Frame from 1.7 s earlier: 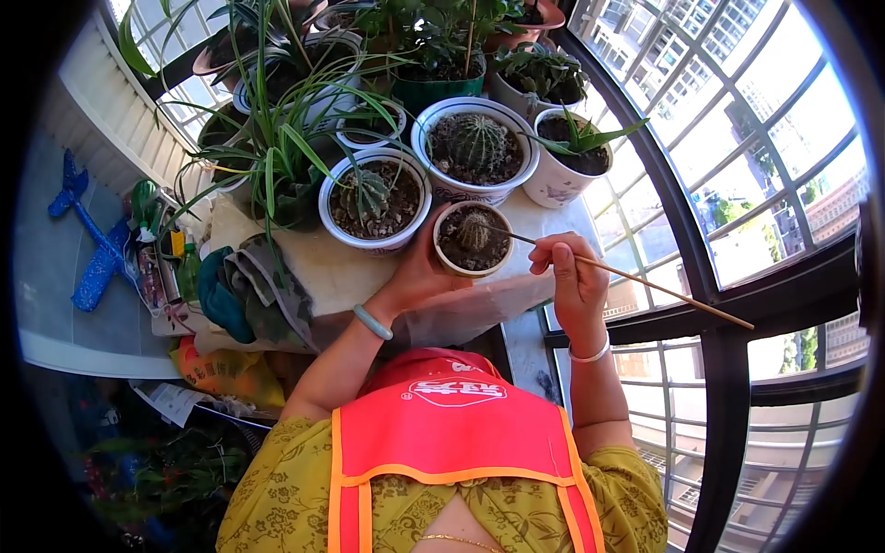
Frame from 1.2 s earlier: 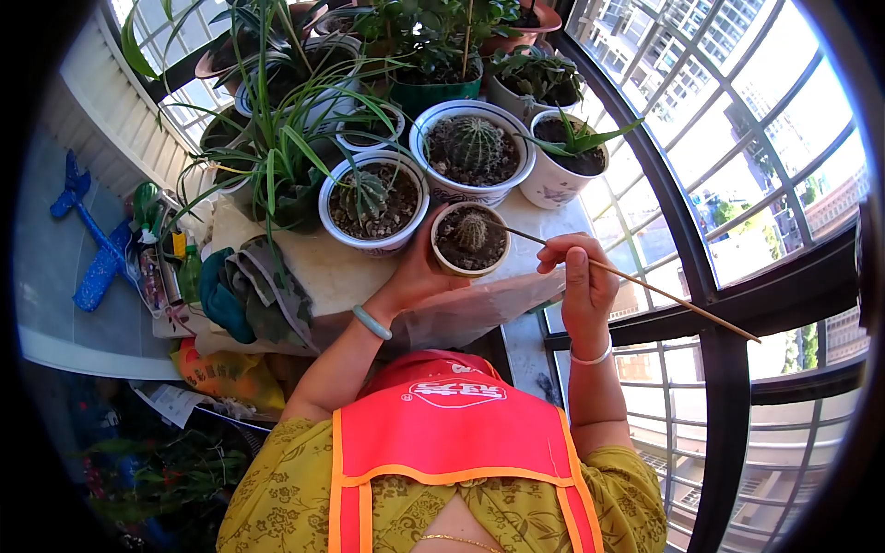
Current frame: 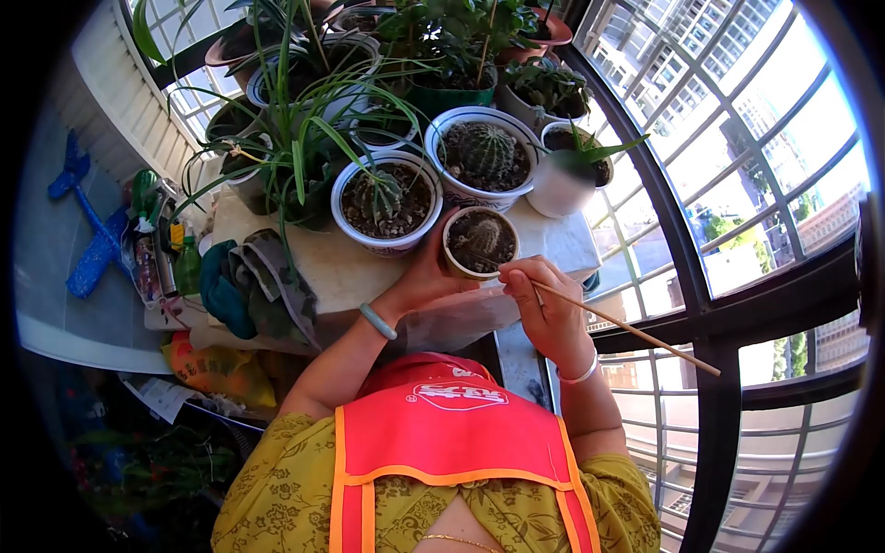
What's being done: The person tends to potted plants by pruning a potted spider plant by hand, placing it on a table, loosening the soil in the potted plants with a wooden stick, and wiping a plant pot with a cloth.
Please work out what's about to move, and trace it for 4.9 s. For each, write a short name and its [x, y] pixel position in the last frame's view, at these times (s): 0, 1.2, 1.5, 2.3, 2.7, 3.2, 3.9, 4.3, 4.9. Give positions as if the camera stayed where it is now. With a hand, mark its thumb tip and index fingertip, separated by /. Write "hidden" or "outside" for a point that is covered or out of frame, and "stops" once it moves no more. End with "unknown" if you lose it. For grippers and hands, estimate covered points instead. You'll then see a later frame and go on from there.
thin wooden stick: [606, 318] [597, 278] [600, 289] [592, 338] [604, 320] [610, 309] [606, 285] [600, 287] [608, 265]
right hand: [510, 275]/[507, 270] [503, 259]/[501, 257] [520, 270]/[509, 269] [526, 299]/[518, 295] [537, 285]/[528, 283] [540, 279]/[528, 277] [548, 263]/[528, 263] [545, 266]/[525, 267] [573, 254]/[552, 258]

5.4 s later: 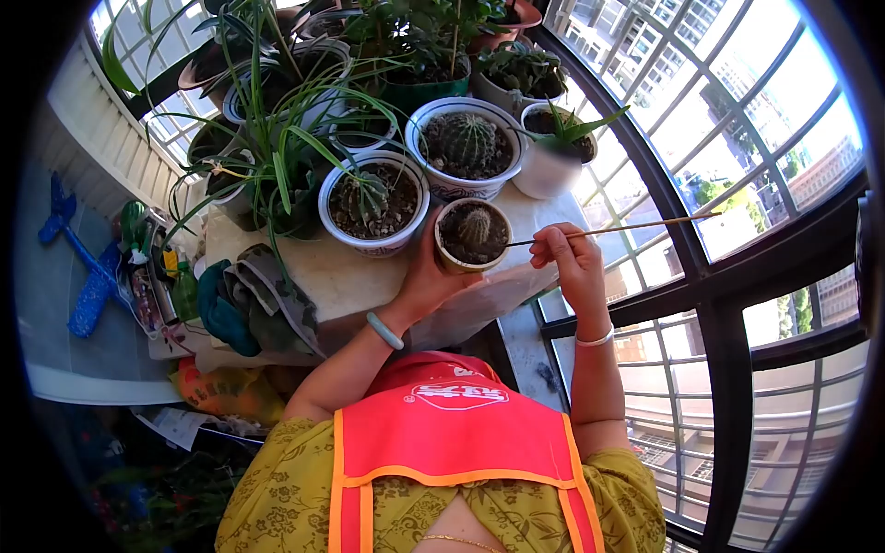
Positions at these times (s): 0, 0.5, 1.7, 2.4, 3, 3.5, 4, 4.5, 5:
thin wooden stick: [611, 229] [612, 195] [544, 147] [593, 167] [582, 226] [579, 230] [584, 266] [579, 262] [589, 281]
right hand: [553, 230]/[538, 238] [543, 199]/[532, 208] [506, 165]/[497, 183] [540, 175]/[527, 191] [553, 215]/[533, 219] [554, 219]/[532, 220] [549, 255]/[530, 258] [556, 252]/[535, 253] [589, 268]/[565, 263]

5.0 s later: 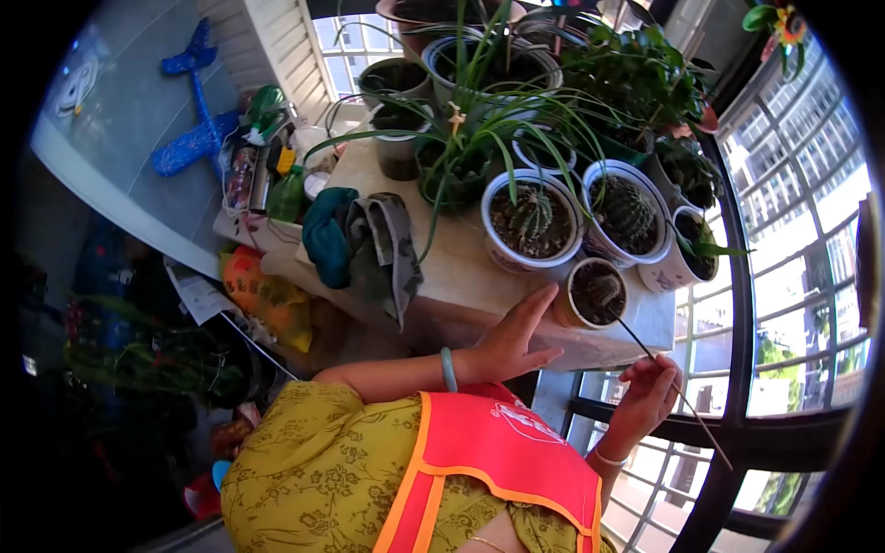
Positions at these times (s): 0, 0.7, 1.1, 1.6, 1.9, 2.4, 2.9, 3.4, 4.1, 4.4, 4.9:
thin wooden stick: [669, 382] [706, 388] [783, 279] [724, 278] hidden hidden hidden hidden [772, 254] stops
camouflage cloth: [383, 253] [383, 253] [383, 253] [383, 253] [383, 253] [390, 259] [403, 293] [500, 403] [627, 332] [629, 322] [621, 316]
left hand: [553, 344]/[545, 281] [435, 332]/[446, 316] [412, 331]/[422, 323] [359, 290]/[360, 276] [329, 220]/[327, 205] [356, 211]/[355, 207] [380, 279]/[387, 274] [493, 458]/[501, 454] [600, 341]/[603, 270] [611, 342]/[627, 286] [598, 342]/[619, 277]
right hand: [675, 371]/[659, 357] [697, 379]/[672, 388] [762, 264]/[746, 277] [725, 291]/[719, 305] [674, 344]/[683, 331] [405, 286]/[420, 270] [382, 345]/[382, 336] [483, 424]/[492, 410] [623, 315]/[638, 299] [625, 302]/[625, 280] [618, 293]/[615, 276]

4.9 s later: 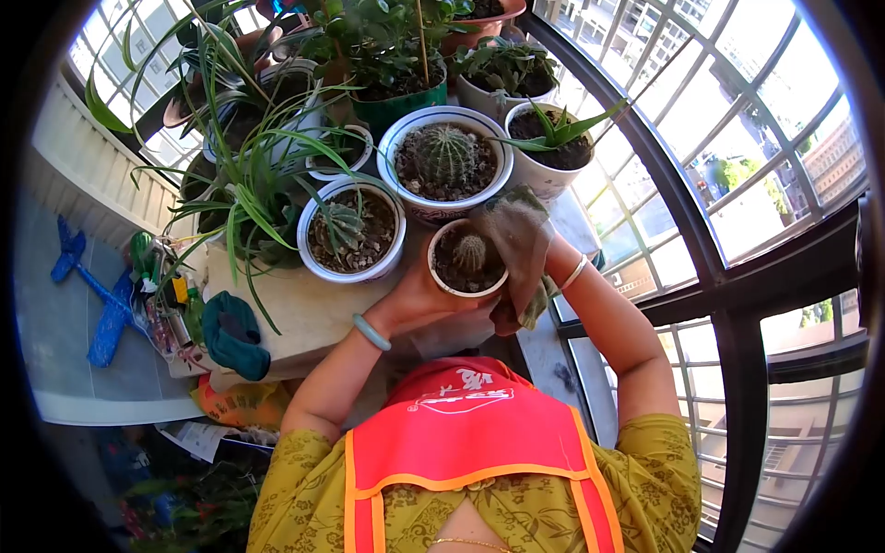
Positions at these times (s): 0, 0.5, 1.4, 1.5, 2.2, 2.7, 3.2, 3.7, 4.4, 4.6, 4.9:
small yellow pot with cactus: [467, 259] [469, 263] [477, 266] [475, 267] [488, 252] [483, 250] [490, 250] [505, 247] stops
camouflage cloth: [517, 252] [523, 274] [533, 268] [532, 279] [542, 251] [540, 263] [545, 267] [557, 250] [563, 291] [564, 312] [555, 335]
left hand: [484, 305]/[471, 227] [488, 308]/[456, 234] [501, 309]/[459, 236] [503, 305]/[455, 240] [505, 297]/[466, 225] [502, 290]/[451, 238] [507, 289]/[467, 225] [515, 287]/[484, 213] [517, 287]/[475, 226] stops
right hand: [489, 239]/[475, 224] [486, 316]/[502, 262] [488, 317]/[499, 250] [485, 306]/[509, 252] [500, 286]/[502, 221] [504, 268]/[518, 237] [504, 274]/[523, 245] [519, 279]/[525, 226] [544, 266]/[559, 260] [550, 292]/[557, 289] [563, 330]/[566, 310]

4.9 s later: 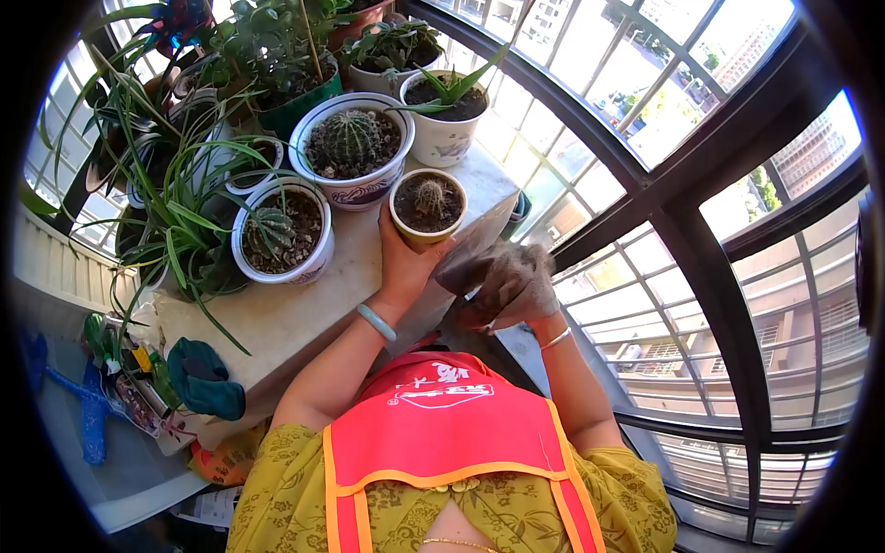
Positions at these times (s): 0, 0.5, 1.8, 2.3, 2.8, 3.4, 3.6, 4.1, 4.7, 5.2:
camouflage cloth: [505, 282] [506, 202] [491, 192] [490, 213] [489, 205] [487, 268] [531, 274] [545, 279] [479, 243] [486, 215]
left hand: [452, 240]/[396, 192] [455, 239]/[411, 179] [453, 245]/[431, 170] [454, 245]/[428, 177] [446, 243]/[406, 179] [448, 239]/[402, 180] [445, 245]/[397, 184] [458, 234]/[402, 175] stops
right hand: [509, 272]/[507, 253] [480, 232]/[491, 192] [471, 196]/[467, 184] [469, 215]/[469, 204] [456, 193]/[458, 168] [479, 241]/[476, 234] [552, 250]/[547, 233] [534, 257]/[529, 235] [447, 241]/[454, 215] [451, 201]/[445, 174]

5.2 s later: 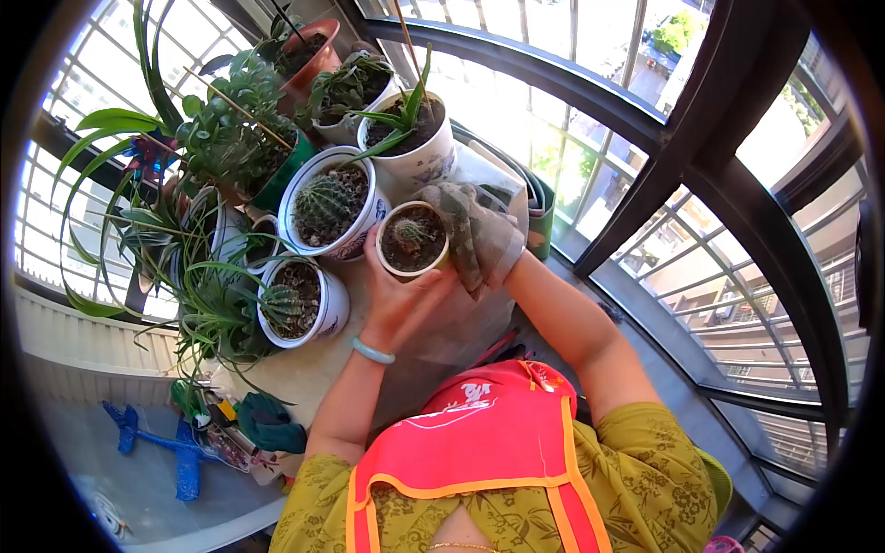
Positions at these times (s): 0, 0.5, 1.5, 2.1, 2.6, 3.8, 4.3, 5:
small yellow pot with cactus: [412, 241] [415, 241] [418, 226] [423, 218] [428, 217] [421, 221] [436, 218] [430, 212]
camouflage cloth: [478, 235] [477, 253] [493, 235] [488, 233] [474, 278] [495, 232] [492, 293] [508, 247]
left hand: [442, 275]/[382, 222] [435, 287]/[378, 237] [425, 263]/[395, 221] [433, 254]/[391, 213] [435, 255]/[393, 218] [411, 261]/[399, 237] [391, 208]/[419, 196] [402, 230]/[414, 210]
right hand: [437, 232]/[423, 206] [453, 261]/[444, 227] [457, 236]/[448, 202] [456, 235]/[442, 195] [451, 261]/[441, 253] [463, 196]/[455, 206] [498, 247]/[485, 237] [489, 225]/[485, 219]

